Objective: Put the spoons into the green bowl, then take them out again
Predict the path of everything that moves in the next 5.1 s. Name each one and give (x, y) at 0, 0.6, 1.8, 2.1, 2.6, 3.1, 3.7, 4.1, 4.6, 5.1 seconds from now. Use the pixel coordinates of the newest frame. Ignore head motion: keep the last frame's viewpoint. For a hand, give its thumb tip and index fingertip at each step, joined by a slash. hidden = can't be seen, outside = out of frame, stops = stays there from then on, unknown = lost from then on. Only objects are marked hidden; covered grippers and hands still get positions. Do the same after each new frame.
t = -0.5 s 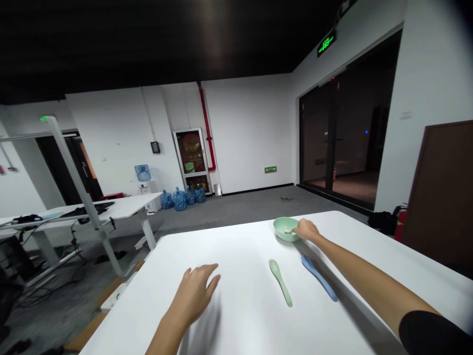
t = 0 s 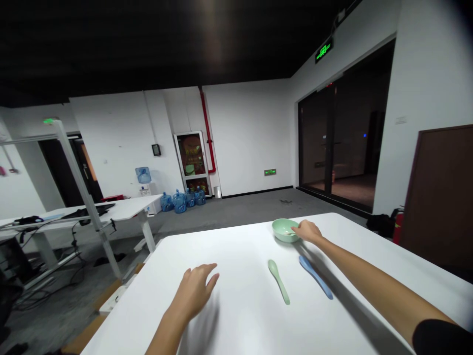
beige spoon: (290, 234) (294, 235) (294, 235) (294, 235) (288, 232) (285, 228) (284, 266) (286, 271) (286, 276) (286, 278)
right hand: (292, 228)/(299, 232) (322, 251)/(323, 240) (311, 236)/(313, 234) (296, 227)/(299, 228) (292, 234)/(294, 230) (289, 233)/(294, 237) (287, 271)/(292, 276) (291, 279)/(295, 284) (290, 283)/(294, 286) (290, 285)/(295, 288)

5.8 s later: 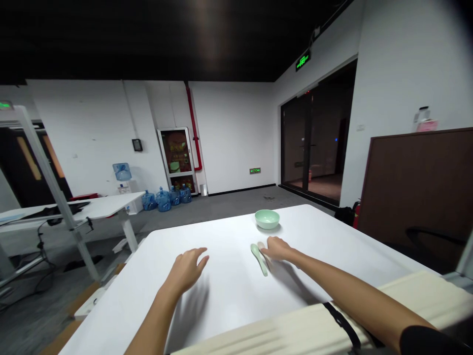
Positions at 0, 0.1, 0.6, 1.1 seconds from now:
green spoon: (259, 258) (259, 258) (253, 256) (268, 230)
right hand: (263, 251)/(271, 255) (261, 250)/(269, 254) (258, 263)/(260, 258) (271, 235)/(279, 240)

